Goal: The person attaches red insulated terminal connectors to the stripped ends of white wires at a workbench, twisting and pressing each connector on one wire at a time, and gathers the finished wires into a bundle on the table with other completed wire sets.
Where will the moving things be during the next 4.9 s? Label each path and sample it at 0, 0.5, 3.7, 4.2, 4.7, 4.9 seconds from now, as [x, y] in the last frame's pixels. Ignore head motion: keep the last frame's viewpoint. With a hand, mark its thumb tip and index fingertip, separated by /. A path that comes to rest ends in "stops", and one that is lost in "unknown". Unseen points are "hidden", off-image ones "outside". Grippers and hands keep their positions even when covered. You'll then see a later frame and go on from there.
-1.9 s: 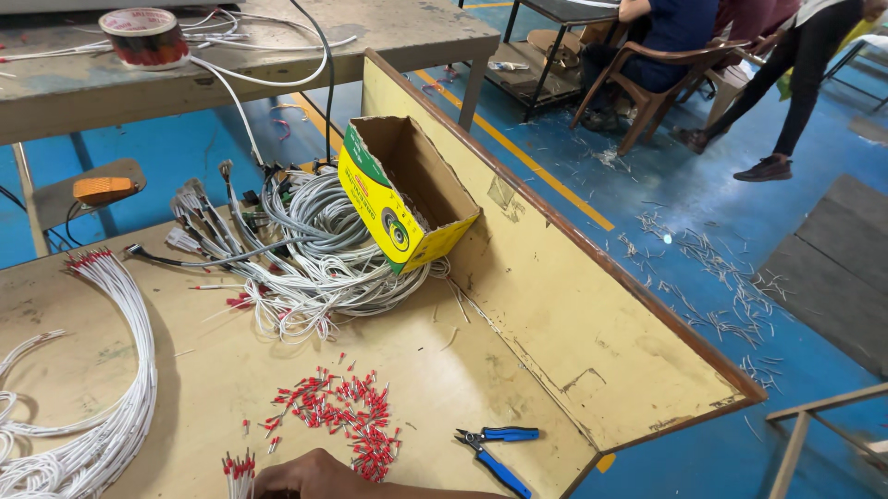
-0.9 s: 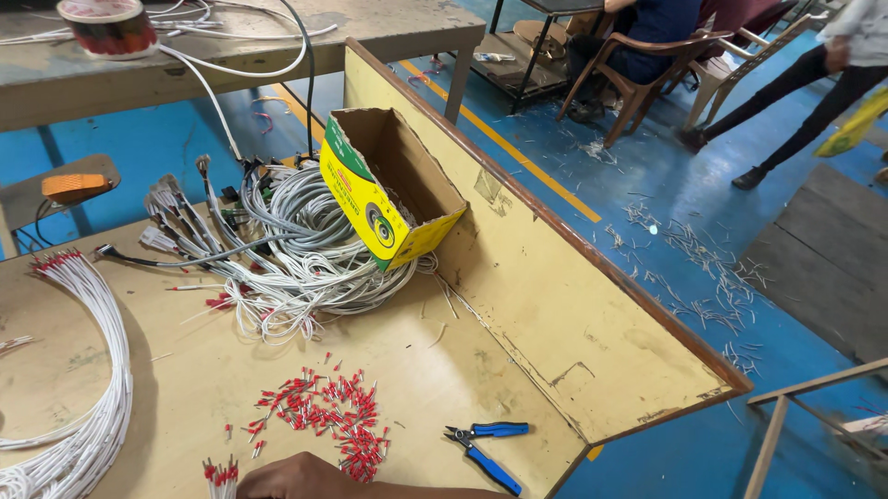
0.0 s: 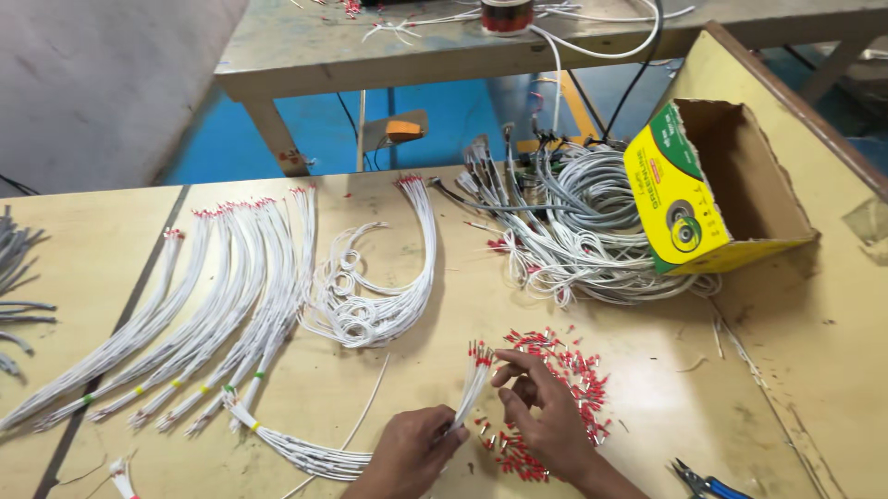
white wire bundle with yellow tape and red terminals: [354, 466] [345, 463] [137, 341] [129, 339] [104, 341] [104, 341]
white wire bundle with red tape: [124, 481] [124, 481] [124, 481] [124, 481] [124, 481] outside
left hand: [462, 433]/[444, 439] [466, 433]/[451, 437] [179, 226]/[173, 233] [177, 233]/[157, 237] [319, 427]/[313, 401] outside/[354, 437]

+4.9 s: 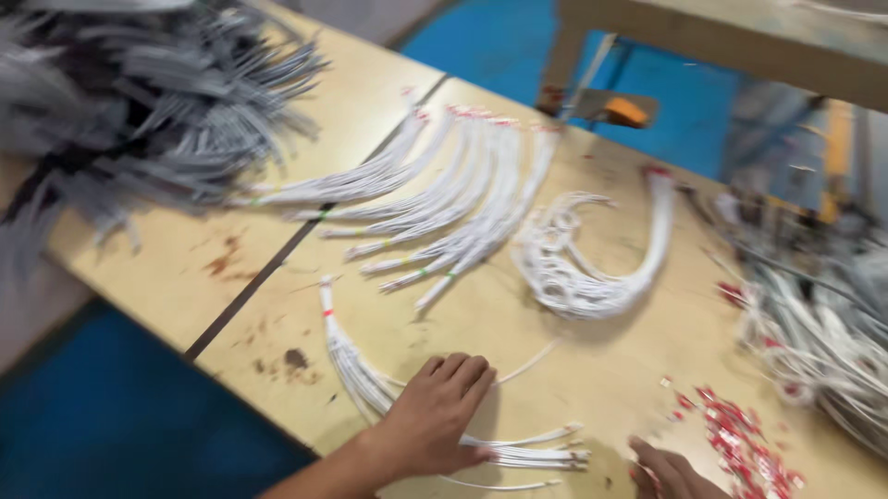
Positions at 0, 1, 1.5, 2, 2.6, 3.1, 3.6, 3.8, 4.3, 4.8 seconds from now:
white wire bundle with red tape: [386, 410] [507, 406] [501, 396] [393, 398] [444, 414] [468, 414] stops
left hand: [485, 457]/[487, 375] [493, 407]/[498, 387] [499, 396]/[499, 381] [499, 447]/[489, 425] [579, 431]/[575, 415] [633, 412]/[628, 430] [628, 431]/[623, 448] [627, 427]/[630, 448] [626, 422]/[630, 441] [628, 436]/[627, 437]
right hand: [641, 446]/[642, 418] [609, 433]/[613, 403] [611, 429]/[616, 413] [627, 433]/[632, 407] [650, 424]/[656, 389] [656, 421]/[659, 394] [672, 432]/[650, 435] [670, 434]/[650, 437] [668, 434]/[651, 433] [660, 435]/[650, 434]

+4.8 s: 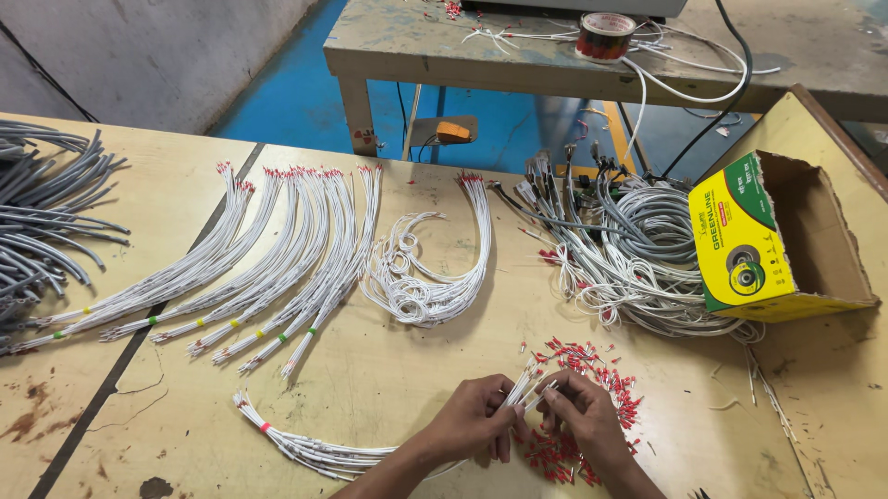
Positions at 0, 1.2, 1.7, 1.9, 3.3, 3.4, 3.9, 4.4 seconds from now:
white wire bundle with red tape: [377, 460] [375, 461] [375, 461] [373, 462] [523, 404] [525, 406] [365, 470] [366, 477]
left hand: [519, 405]/[521, 406] [520, 404]/[521, 417] [520, 405]/[523, 419] [521, 409]/[520, 424] [534, 416]/[527, 433] [533, 419]/[526, 437] [531, 469]/[522, 483] [534, 498]/[525, 495]
right hand: [548, 392]/[542, 395] [537, 401]/[537, 401] [539, 401]/[540, 401] [543, 398]/[544, 397] [539, 410]/[550, 423] [541, 416]/[550, 424] [568, 442]/[561, 470] [547, 491]/[546, 494]

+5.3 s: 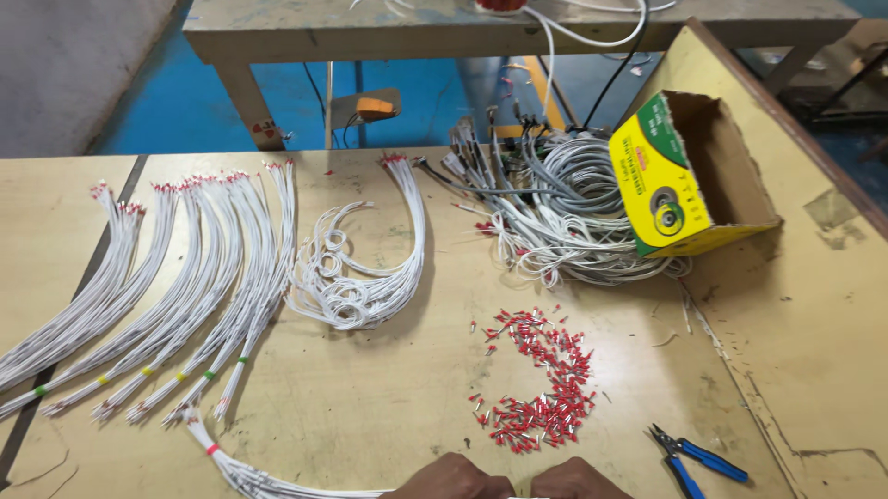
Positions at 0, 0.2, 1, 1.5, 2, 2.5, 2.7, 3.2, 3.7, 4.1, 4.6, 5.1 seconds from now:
white wire bundle with red tape: [319, 492] [328, 498] outside outside outside outside outside outside [329, 497] outside [496, 466] [492, 482]
left hand: outside/[493, 496] outside [500, 469]/[495, 488] [506, 487]/[497, 498] outside outside outside [496, 469]/[491, 488] [499, 444]/[500, 469] [506, 444]/[505, 474] [502, 467]/[496, 478] [503, 479]/[484, 476]
right hand: outside outside [554, 460]/[549, 471] [510, 481]/[517, 489] outside outside outside [721, 417]/[683, 449] [683, 156]/[693, 144] [670, 236]/[667, 226] [515, 469]/[516, 454] [510, 488]/[531, 476]

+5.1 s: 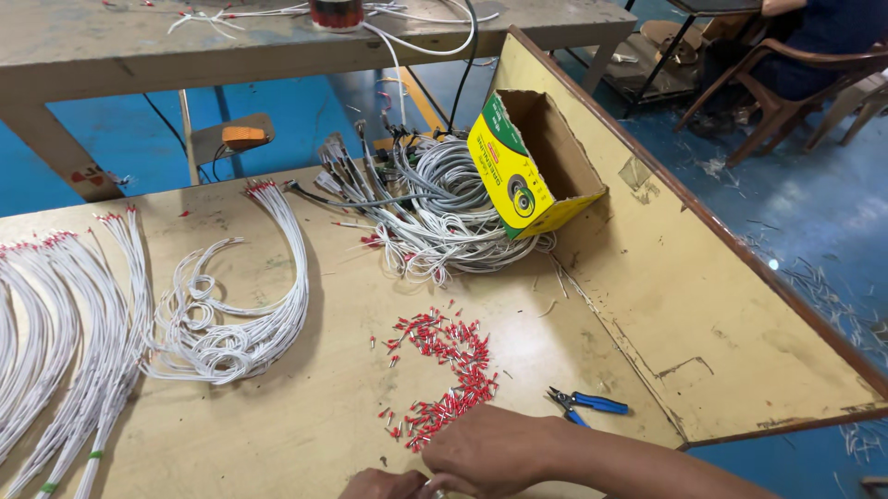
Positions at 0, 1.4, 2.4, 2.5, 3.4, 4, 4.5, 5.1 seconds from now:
white wire bundle with red tape: [427, 489] outside outside outside outside outside outside outside
left hand: [440, 482]/[423, 486] [430, 473]/[428, 494] [443, 491]/outside [444, 487]/[421, 498] [413, 442]/[424, 444] [406, 447]/[413, 443] [387, 420]/[394, 410] [362, 373]/[367, 363]
right hand: [440, 490]/[459, 470] [470, 415]/[467, 443] [469, 491]/[485, 476] [487, 479]/[500, 464] [553, 146]/[563, 134] [564, 431]/[533, 392] unknown

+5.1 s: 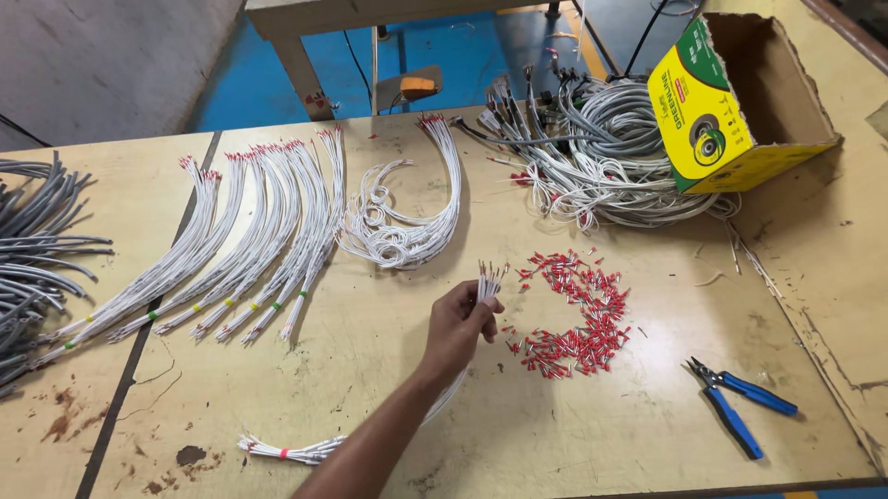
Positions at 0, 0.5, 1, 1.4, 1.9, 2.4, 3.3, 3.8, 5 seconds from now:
left hand: [490, 298]/[496, 292] [505, 281]/[505, 274] [506, 293]/[504, 288] [501, 313]/[494, 307] [502, 323]/[494, 315] [506, 326]/[501, 312] stops
right hand: outside/[633, 479] [532, 338]/[532, 325] [527, 324]/[531, 317] [530, 291]/[528, 282] [533, 288]/[525, 282] [531, 299]/[527, 286] [522, 308]/[519, 284] [542, 303]/[543, 292] [534, 295]/[530, 286]

